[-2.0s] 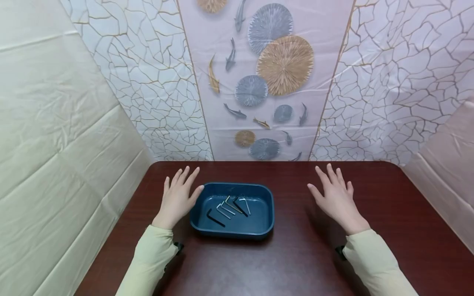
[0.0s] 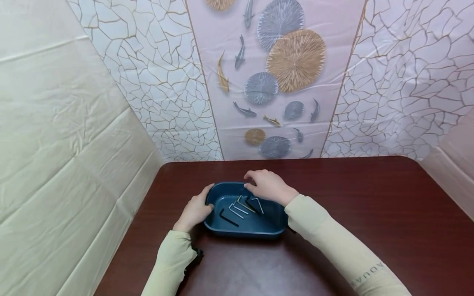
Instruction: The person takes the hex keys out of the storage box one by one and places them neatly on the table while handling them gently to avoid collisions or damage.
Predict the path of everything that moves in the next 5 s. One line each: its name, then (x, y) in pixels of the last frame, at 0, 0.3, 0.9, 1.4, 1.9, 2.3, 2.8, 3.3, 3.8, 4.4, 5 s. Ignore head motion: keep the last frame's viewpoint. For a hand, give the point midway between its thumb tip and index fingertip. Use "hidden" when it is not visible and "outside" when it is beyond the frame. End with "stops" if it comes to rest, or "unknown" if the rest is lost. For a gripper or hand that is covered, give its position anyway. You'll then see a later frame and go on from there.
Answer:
black hex key: (250, 206) (250, 206) (250, 206) (250, 206) hidden hidden hidden (242, 204) (244, 205) (244, 196) (263, 182)
right hand: (250, 183) (249, 189) (246, 190) (247, 196) (250, 199) (251, 204) (250, 206) (250, 206) (250, 203) (247, 194) (263, 184)

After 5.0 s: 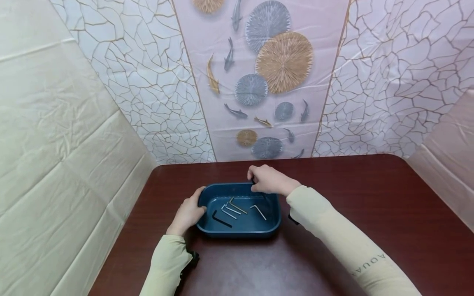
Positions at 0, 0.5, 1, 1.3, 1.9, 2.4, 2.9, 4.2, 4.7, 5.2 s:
black hex key: (254, 183) (271, 181) (280, 181) (287, 183) (294, 201) (299, 211) (300, 210) (294, 206) stops
right hand: (255, 184) (271, 181) (284, 175) (291, 175) (295, 192) (297, 199) (299, 199) (294, 196) stops

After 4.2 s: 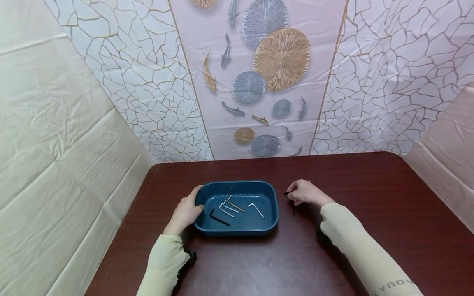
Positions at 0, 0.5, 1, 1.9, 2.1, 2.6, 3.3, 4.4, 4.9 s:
right hand: (292, 194) (291, 194) (291, 194) (290, 194) (290, 194) (288, 191) (288, 191) (273, 179) (263, 180)

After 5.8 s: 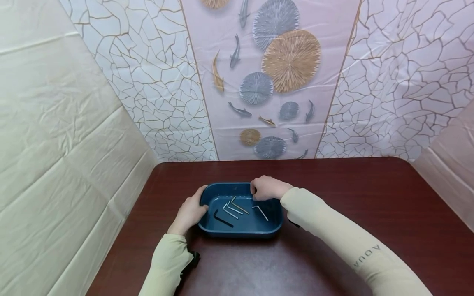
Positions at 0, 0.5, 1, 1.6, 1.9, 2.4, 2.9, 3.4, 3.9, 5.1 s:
silver hex key: (261, 211) (261, 211) (261, 211) (264, 216) (265, 217) (267, 217) (265, 215) (258, 208) (260, 202) (301, 194)
right hand: (258, 195) (259, 204) (260, 205) (261, 207) (260, 210) (262, 210) (263, 209) (257, 202) (260, 194) (302, 185)

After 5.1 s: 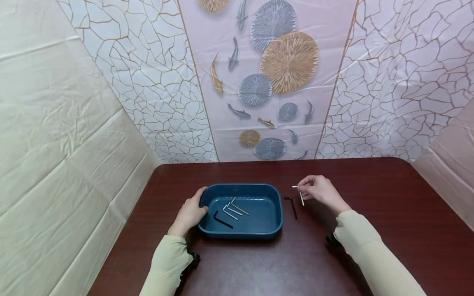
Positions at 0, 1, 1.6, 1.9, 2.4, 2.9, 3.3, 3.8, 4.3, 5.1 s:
silver hex key: (301, 195) (304, 205) stops
right hand: (302, 186) (304, 197) (304, 199) (304, 198) (306, 199) (306, 199) (305, 197) (309, 196) (297, 186) (260, 171)

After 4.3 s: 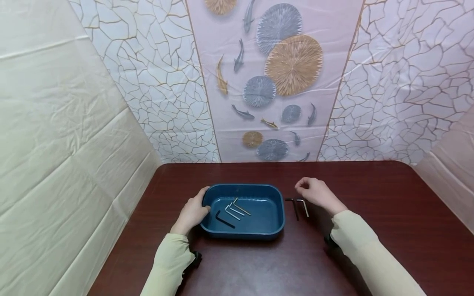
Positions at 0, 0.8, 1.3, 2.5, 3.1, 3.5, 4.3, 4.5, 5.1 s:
right hand: (300, 187) (263, 172) (246, 175) (235, 203) (238, 205) stops

